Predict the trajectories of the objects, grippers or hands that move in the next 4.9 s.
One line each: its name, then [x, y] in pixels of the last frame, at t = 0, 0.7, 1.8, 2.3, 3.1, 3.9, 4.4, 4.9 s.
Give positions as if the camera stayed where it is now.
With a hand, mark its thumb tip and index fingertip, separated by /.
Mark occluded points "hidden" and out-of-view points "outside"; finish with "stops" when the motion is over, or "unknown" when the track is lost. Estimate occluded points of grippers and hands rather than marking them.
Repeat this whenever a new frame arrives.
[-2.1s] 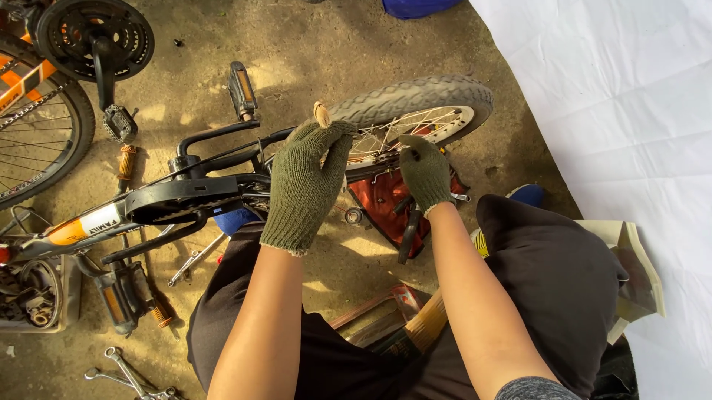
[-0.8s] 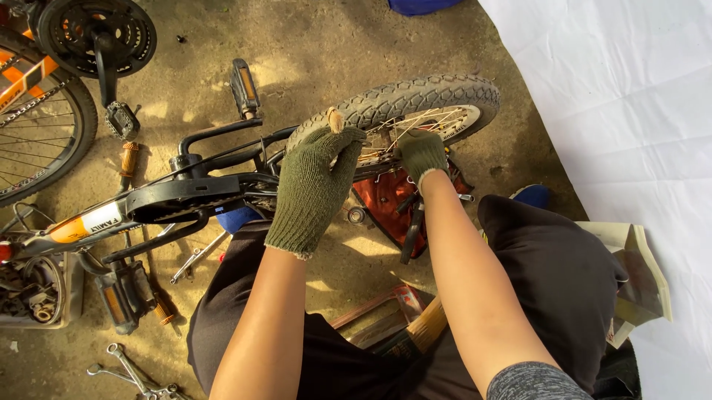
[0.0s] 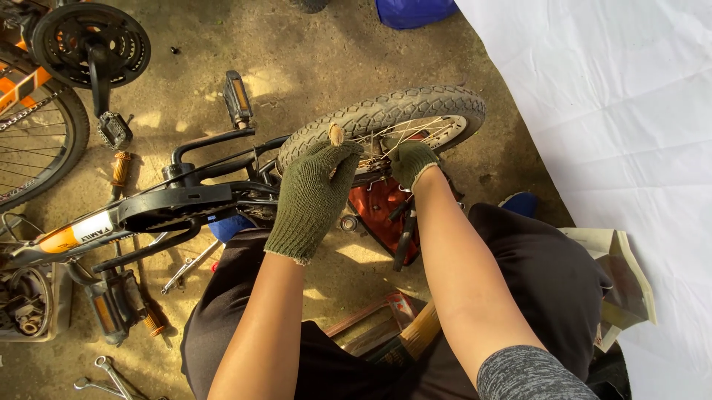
small wooden-handled tool: [336, 136] [340, 124] [322, 115] [324, 112] [331, 114] [333, 115] [332, 117] [322, 115]
left hand: [355, 152]/[361, 151] [358, 139]/[365, 135] [344, 127]/[346, 119] [344, 127]/[346, 118] [351, 133]/[356, 129] [352, 134]/[358, 132] [353, 136]/[357, 133] [343, 134]/[348, 133]
right hand: [384, 160]/[397, 159] [399, 156]/[404, 156] [358, 159]/[366, 146] [359, 148]/[363, 138] [369, 164]/[369, 159] [376, 151]/[374, 136] [381, 153]/[386, 148] [381, 146]/[391, 151]

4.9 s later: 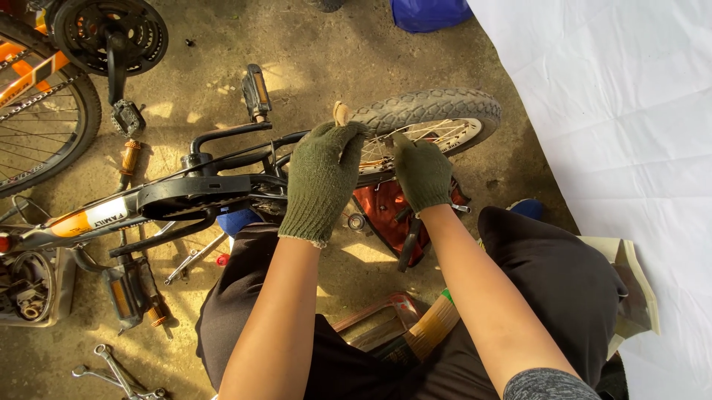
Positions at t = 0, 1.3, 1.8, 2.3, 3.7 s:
small wooden-handled tool: [340, 114] [351, 111] [364, 113] [382, 120] [344, 114]
left hand: [360, 134]/[364, 133] [369, 132]/[375, 124] [379, 139]/[383, 124] [390, 152]/[397, 133] [364, 118]/[357, 124]
right hand: [392, 147]/[402, 153] [381, 147]/[393, 156] [390, 136]/[396, 152] [396, 131]/[399, 144] [384, 155]/[381, 147]

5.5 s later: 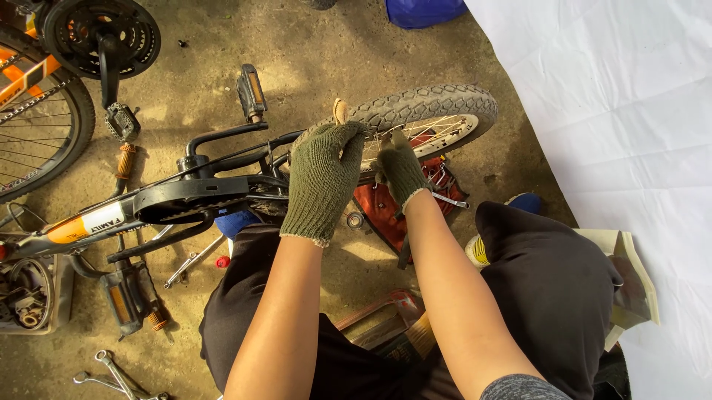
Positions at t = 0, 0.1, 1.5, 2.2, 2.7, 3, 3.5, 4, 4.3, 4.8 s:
small wooden-handled tool: [340, 112] [339, 113] [341, 111] [343, 113] [351, 116] [353, 116] [354, 117] stops
left hand: [365, 126]/[362, 123] [365, 126]/[361, 123] [362, 125]/[358, 122] [363, 127]/[360, 123] [369, 134]/[373, 129] [370, 133]/[371, 127] [372, 139]/[375, 136] stops
right hand: [384, 154]/[384, 150] [387, 146]/[382, 140] [385, 155]/[386, 149] [382, 146]/[392, 152] [384, 142]/[395, 147] [386, 145]/[391, 147] [385, 139]/[389, 139] [380, 147]/[387, 150] [386, 149]/[395, 154] [384, 155]/[389, 155]

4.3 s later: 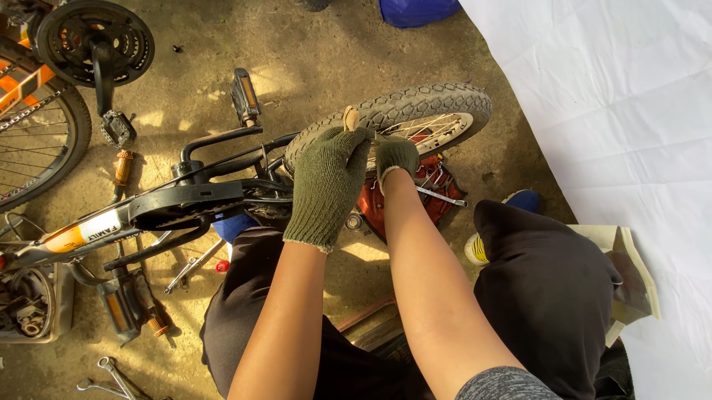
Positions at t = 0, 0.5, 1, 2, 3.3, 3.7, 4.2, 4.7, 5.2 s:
small wooden-handled tool: [350, 119] [352, 120] [341, 119] [343, 118] [327, 119] [322, 121] [332, 120] [330, 118] [334, 115]
left hand: [369, 139]/[370, 133] [368, 139]/[370, 137] [357, 132]/[356, 127] [359, 134]/[365, 131] [343, 137]/[348, 133] [332, 134]/[332, 139] [348, 135]/[350, 134] [349, 137]/[349, 135] [352, 134]/[355, 136]
right hand: [383, 149]/[391, 153] [381, 154]/[386, 155] [393, 159]/[388, 147] [384, 157]/[383, 147] [354, 163]/[366, 151] [368, 159]/[374, 150] [371, 162]/[384, 165] [364, 170]/[378, 155] [378, 141]/[379, 147]

